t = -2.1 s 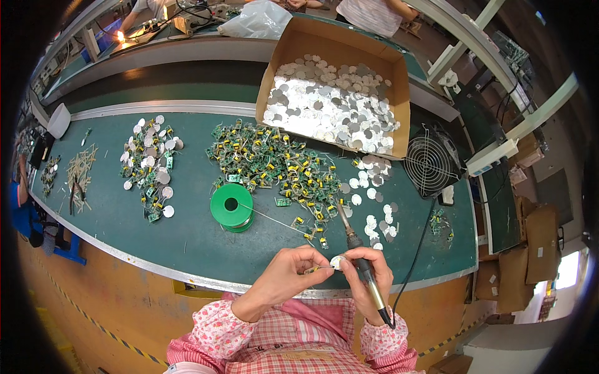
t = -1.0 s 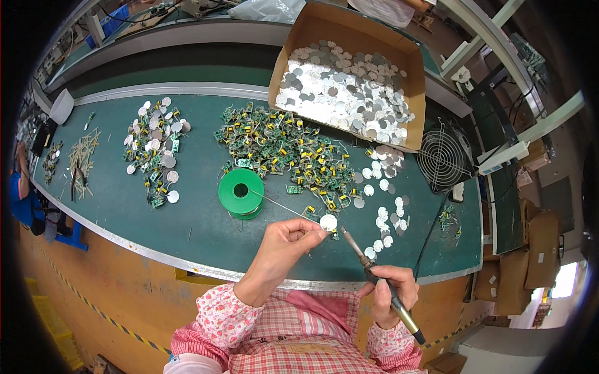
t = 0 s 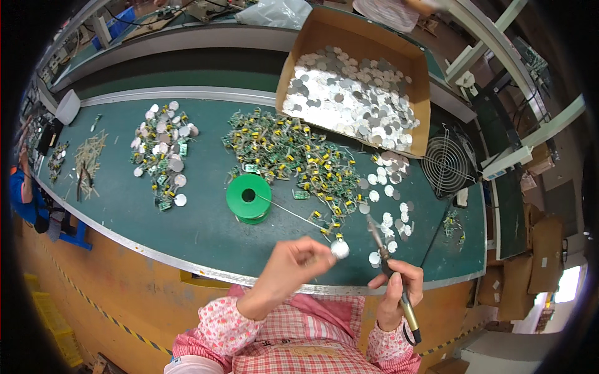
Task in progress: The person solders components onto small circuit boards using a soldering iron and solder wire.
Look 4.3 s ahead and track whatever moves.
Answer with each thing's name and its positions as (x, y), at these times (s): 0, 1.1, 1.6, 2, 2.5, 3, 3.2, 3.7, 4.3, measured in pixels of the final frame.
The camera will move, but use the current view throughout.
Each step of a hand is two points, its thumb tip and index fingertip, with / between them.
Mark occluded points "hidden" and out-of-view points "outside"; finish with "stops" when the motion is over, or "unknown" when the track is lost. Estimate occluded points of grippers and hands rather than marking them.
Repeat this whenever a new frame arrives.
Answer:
soldering iron: (391, 275) (386, 249) (404, 262) (383, 259) (383, 260) (383, 261) (382, 260) (379, 269) (381, 292)
green solder wire spool: (249, 197) (264, 196) stops
small circuit board with white disc attached: (334, 251) (158, 205) stops
small green and yellow circuit board: (326, 231) (326, 231) (326, 231) (326, 231) (326, 231) (310, 235) (305, 236) (352, 261) (349, 273)
left hand: (331, 257)/(331, 254) (278, 209)/(265, 175) (314, 240)/(317, 222) (312, 249)/(308, 236) (319, 209)/(331, 211) (325, 255)/(329, 235) (306, 243)/(306, 228) (345, 269)/(347, 257) (347, 278)/(344, 265)
right hand: (393, 274)/(391, 261) (366, 247)/(371, 245) (390, 258)/(394, 252) (372, 258)/(376, 252) (372, 257)/(377, 250) (373, 257)/(377, 250) (372, 257)/(376, 249) (357, 267)/(369, 257) (368, 270)/(378, 261)

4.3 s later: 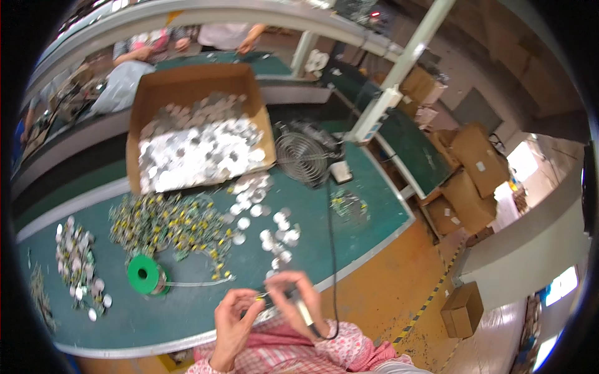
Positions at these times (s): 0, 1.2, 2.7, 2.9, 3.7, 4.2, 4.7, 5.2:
soldering iron: (298, 301) (327, 265) (293, 283) (292, 283) (317, 297) (309, 306) (302, 315) (293, 279)
white round disc: hidden (280, 272) (273, 288) (274, 288) (265, 274) (263, 270) (262, 274) (274, 284)
left hand: (263, 303)/(254, 292) (265, 303)/(262, 296) (264, 292)/(261, 289) (265, 293)/(262, 288) (253, 279)/(254, 274) (249, 277)/(252, 271) (249, 280)/(251, 275) (261, 290)/(264, 288)
right hand: (273, 288)/(277, 277) (305, 263)/(312, 260) (278, 285)/(275, 280) (277, 286)/(275, 281) (311, 298)/(311, 284) (304, 308)/(304, 296) (295, 311)/(290, 304) (274, 283)/(279, 268)

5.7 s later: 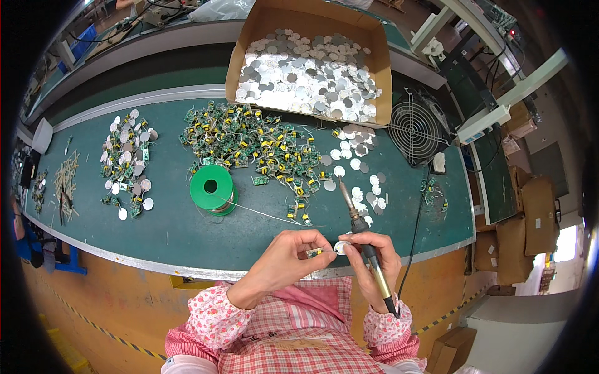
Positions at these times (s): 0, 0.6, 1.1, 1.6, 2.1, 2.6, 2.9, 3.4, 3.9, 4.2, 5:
soldering iron: (367, 247) (363, 249) (388, 276) (378, 280) (374, 284) (383, 255) (343, 238) (361, 244) (363, 254) (355, 262) (339, 253)
small green and yellow circuit board: (315, 252) (314, 253) (305, 235) (304, 233) (304, 233) (230, 266) (135, 203) stops
white round disc: (342, 248) (338, 249) (331, 225) (331, 220) (329, 220) (251, 251) (147, 204) stops
small green and yellow circuit board: (306, 219) (306, 219) (306, 219) (306, 219) (306, 219) (306, 219) (306, 219) (322, 232) (328, 253) (324, 256) (325, 244)
left hand: (331, 254)/(328, 255) (328, 256)/(325, 251) (323, 237)/(324, 232) (322, 233)/(322, 229) (322, 232)/(322, 229) (238, 260)/(237, 250) (148, 212)/(137, 200) (314, 243)/(311, 227) (326, 261)/(323, 244) (320, 264)/(317, 248) (283, 232)/(287, 223)
right hand: (346, 245)/(355, 234) (341, 248)/(347, 236) (387, 273)/(388, 262) (377, 281)/(380, 268) (372, 285)/(376, 272) (378, 244)/(379, 234) (323, 230)/(333, 221) (333, 233)/(345, 225) (336, 251)/(350, 242) (330, 261)/(342, 251) (329, 250)/(330, 239)

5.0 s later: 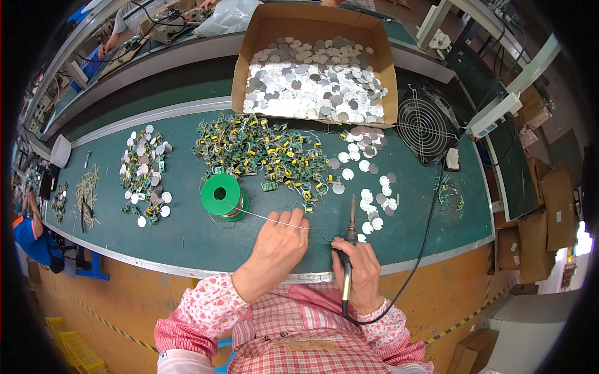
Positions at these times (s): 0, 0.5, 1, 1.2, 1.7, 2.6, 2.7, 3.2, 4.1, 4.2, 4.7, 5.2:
soldering iron: (349, 254) (357, 252) (375, 249) (385, 253) (399, 251) (397, 249) (397, 250) (396, 250) (376, 260) (369, 261) (369, 262) (373, 264)
small green and yellow circuit board: (335, 246) (338, 239) (344, 237) (355, 238) (379, 233) (380, 232) (379, 233) (380, 232) (345, 247) (335, 247) (333, 252) (337, 257)
left hand: (294, 234)/(298, 226) (292, 234)/(291, 223) (177, 247)/(173, 240) (184, 250)/(183, 246) (311, 154)/(314, 148) (298, 141)/(301, 138) (301, 140)/(303, 138) (306, 129)/(311, 124) (257, 262)/(259, 257) (258, 263)/(258, 259) (313, 257)/(312, 249) (325, 259)/(323, 258)
right hand: (340, 252)/(340, 241) (344, 247)/(344, 238) (349, 244)/(363, 233) (360, 245)/(377, 234) (378, 241)/(392, 234) (374, 245)/(391, 238) (374, 245)/(391, 238) (375, 242)/(391, 235) (349, 254)/(364, 244) (341, 256)/(357, 243) (339, 261)/(355, 247) (343, 265)/(359, 257)

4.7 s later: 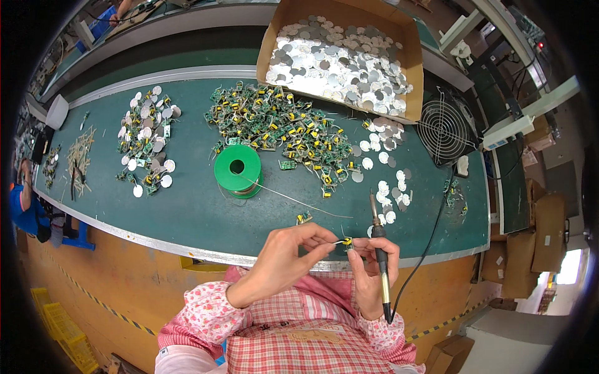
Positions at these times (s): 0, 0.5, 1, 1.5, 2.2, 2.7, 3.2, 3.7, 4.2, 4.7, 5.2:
soldering iron: (381, 255) (386, 258) (387, 260) (388, 261) (383, 264) (401, 260) (404, 272) stops
small green and yellow circuit board: (347, 242) (353, 247) (354, 249) (355, 249) (348, 254) (338, 239) (339, 222) (337, 221) (336, 222) (336, 225) (337, 227)
left hand: (328, 246)/(326, 237) (339, 248)/(337, 247) (345, 251)/(342, 255) (347, 251)/(346, 254) (343, 257)/(342, 260) (336, 248)/(334, 249) (337, 234)/(337, 233) stops
right hand: (350, 252)/(369, 239) (354, 256)/(373, 249) (354, 258)/(375, 252) (355, 258)/(377, 252) (353, 264)/(371, 260) (384, 261)/(393, 250) (405, 271)/(410, 262) (400, 272)/(406, 264) (400, 273)/(407, 266) (397, 272)/(403, 265) (396, 273)/(402, 265)

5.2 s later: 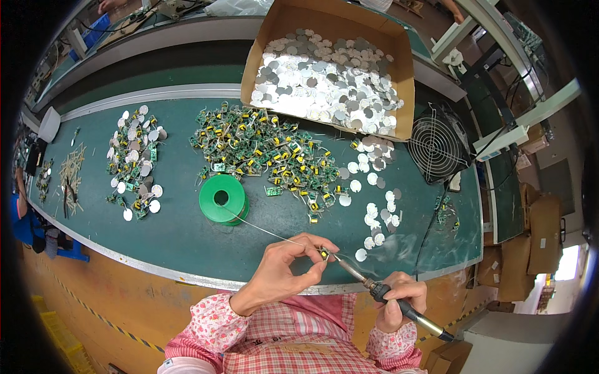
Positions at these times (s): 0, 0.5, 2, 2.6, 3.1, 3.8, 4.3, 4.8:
soldering iron: (390, 298) (387, 298) (376, 276) (407, 278) (390, 274) (390, 304) (380, 304) (379, 303)
small green and yellow circuit board: (324, 253) (326, 258) (345, 278) (369, 286) (359, 290) (334, 238) stops
left hand: (322, 266)/(322, 265) (323, 271)/(321, 270) (345, 285)/(342, 282) (351, 282)/(353, 282) (344, 290)/(347, 291) (325, 250)/(329, 249) stops
right hand: (383, 298)/(389, 289) (379, 300)/(386, 290) (353, 281)/(370, 265) (369, 292)/(397, 279) (362, 294)/(378, 274) (386, 310)/(393, 295) (373, 305)/(379, 296) (370, 307)/(378, 295)

